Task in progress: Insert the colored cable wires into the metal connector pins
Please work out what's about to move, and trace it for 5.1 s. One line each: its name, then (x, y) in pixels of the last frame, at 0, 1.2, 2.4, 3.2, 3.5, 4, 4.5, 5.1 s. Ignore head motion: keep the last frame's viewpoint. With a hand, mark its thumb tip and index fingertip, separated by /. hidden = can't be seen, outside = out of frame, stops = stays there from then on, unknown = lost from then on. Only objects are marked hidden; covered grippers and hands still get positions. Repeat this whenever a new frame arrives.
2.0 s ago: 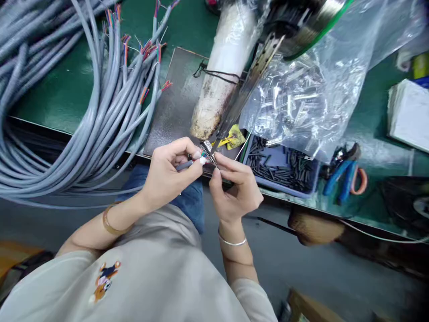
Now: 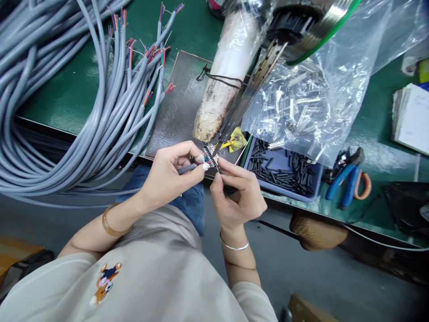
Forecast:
gray cable with colored wires: (190, 166) (190, 175) (183, 176) (193, 166) (193, 164) (191, 166) (188, 194) (171, 190)
metal pin connector: (211, 157) (214, 167) (204, 173) (213, 158) (216, 157) (213, 164) (216, 193) (198, 171)
thin solder wire: hidden hidden (259, 179) hidden hidden hidden hidden (239, 178)
left hand: (209, 168)/(200, 168) (207, 176)/(205, 180) (198, 179)/(192, 177) (208, 163)/(203, 165) (210, 161)/(207, 165) (208, 164)/(204, 168) (216, 194)/(209, 199) (184, 189)/(189, 182)
right hand: (214, 173)/(216, 179) (221, 173)/(223, 175) (282, 227)/(286, 230) (214, 169)/(216, 175) (215, 167)/(217, 173) (214, 172)/(213, 177) unknown

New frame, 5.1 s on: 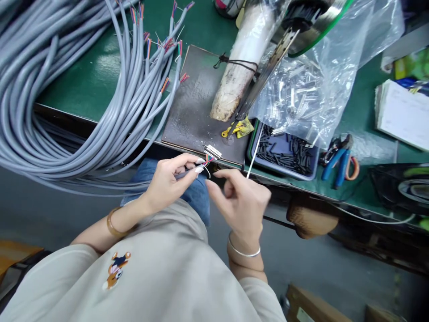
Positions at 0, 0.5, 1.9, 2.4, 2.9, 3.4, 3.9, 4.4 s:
gray cable with colored wires: (188, 172) (202, 186) (203, 164) (200, 166) (199, 166) (198, 175) (203, 174) (198, 167)
metal pin connector: (213, 153) (237, 179) (227, 153) (224, 150) (222, 151) (223, 158) (223, 161) (218, 153)
thin solder wire: (254, 154) (298, 122) hidden (262, 140) (259, 139) (261, 137) hidden hidden
small black sleeve: hidden hidden (291, 150) (228, 165) (223, 167) (222, 175) hidden hidden
left hand: (201, 170)/(204, 164) (221, 187)/(223, 187) (219, 167)/(212, 169) (217, 165)/(211, 166) (217, 164)/(209, 167) (214, 173)/(219, 166) (217, 178)/(216, 179) (214, 169)/(209, 170)
right hand: (211, 178)/(214, 179) (284, 149)/(279, 156) (299, 143)/(296, 147) (241, 164)/(233, 167) (233, 167)/(227, 169) (238, 163)/(237, 155) (231, 161)/(222, 157) (265, 167)/(275, 160)

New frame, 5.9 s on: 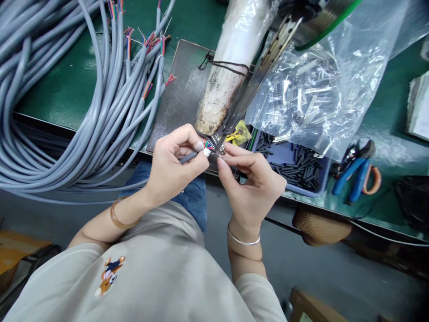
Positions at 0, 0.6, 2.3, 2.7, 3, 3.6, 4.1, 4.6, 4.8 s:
gray cable with colored wires: (191, 156) (191, 155) (135, 201) (135, 201) hidden hidden hidden hidden hidden
metal pin connector: (215, 145) (214, 145) (164, 204) (164, 204) hidden hidden hidden hidden hidden
gray cable with colored wires: (96, 72) (96, 72) (96, 72) (98, 78) (179, 181) (191, 181) (191, 177) stops
left hand: (213, 153)/(197, 156) (213, 154)/(196, 154) (170, 144)/(165, 138) (110, 86)/(99, 84) (196, 196)/(195, 188) (207, 189)/(201, 181) (205, 180)/(197, 186) stops
right hand: (218, 161)/(220, 162) (216, 157)/(217, 160) (254, 260)/(253, 242) (237, 213)/(236, 196) (245, 188)/(233, 183) (213, 177)/(211, 181) (213, 172)/(210, 174) (211, 173)/(210, 175) (219, 170)/(216, 171)

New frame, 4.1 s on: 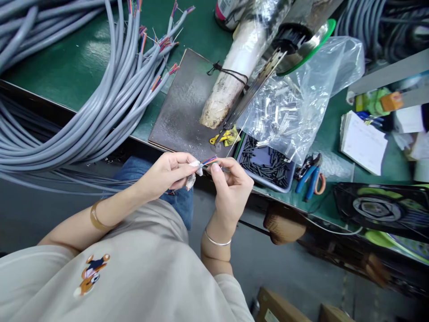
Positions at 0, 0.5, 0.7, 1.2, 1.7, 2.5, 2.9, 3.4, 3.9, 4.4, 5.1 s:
left hand: (210, 165)/(197, 174) (208, 167)/(196, 176) (209, 166)/(196, 175) (208, 166)/(194, 174) (206, 165)/(192, 173) (206, 167)/(193, 174) (203, 165)/(193, 178) (203, 165)/(192, 180) (207, 166)/(194, 175) (207, 170)/(195, 175) (212, 173)/(197, 178)
right hand: (212, 163)/(208, 165) (209, 164)/(208, 166) (217, 162)/(214, 163) (217, 166)/(212, 159) (212, 168)/(209, 163) (206, 168)/(207, 173) (211, 166)/(210, 167) (241, 165)/(231, 171) (207, 167)/(206, 170) (205, 168)/(206, 171) (204, 169)/(207, 172)

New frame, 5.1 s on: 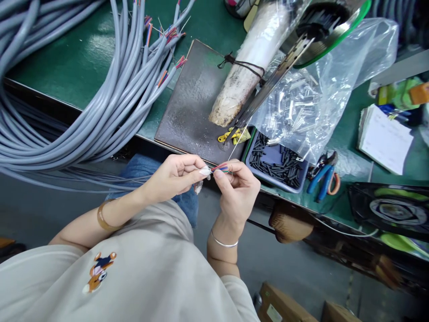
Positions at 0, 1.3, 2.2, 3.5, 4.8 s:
gray cable with colored wires: (199, 173) (199, 177) (197, 177) (191, 172) (191, 174)
left hand: (222, 175)/(205, 179) (213, 180)/(210, 184) stops
right hand: (212, 169)/(215, 172) (216, 174)/(216, 175) (216, 172)/(215, 175) (212, 171)/(208, 175) (209, 173)/(206, 174)

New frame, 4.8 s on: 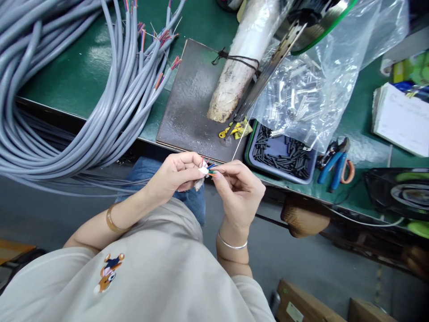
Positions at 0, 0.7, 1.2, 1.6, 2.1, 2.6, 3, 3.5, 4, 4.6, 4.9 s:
gray cable with colored wires: (194, 172) (192, 170) (192, 171) (203, 181) (196, 179) (185, 169) (179, 152) (199, 158) (200, 160) (202, 151) (203, 149)
metal pin connector: hidden hidden hidden hidden hidden (281, 139) (294, 139) (341, 175) (232, 154) (228, 145) (229, 144)
thin solder wire: (240, 140) (252, 149) (262, 156) hidden hidden hidden hidden hidden hidden hidden hidden
left hand: (216, 173)/(201, 173) (216, 169)/(198, 170) (209, 172)/(201, 176) (208, 180)/(215, 191) (210, 183)/(202, 179) (203, 176)/(189, 173) (192, 155)/(183, 151) (214, 162)/(201, 157) (217, 161)/(211, 164) (222, 153)/(216, 157) (221, 150)/(216, 156)
right hand: (212, 170)/(209, 171) (218, 173)/(213, 162) (253, 167)/(265, 156) unknown

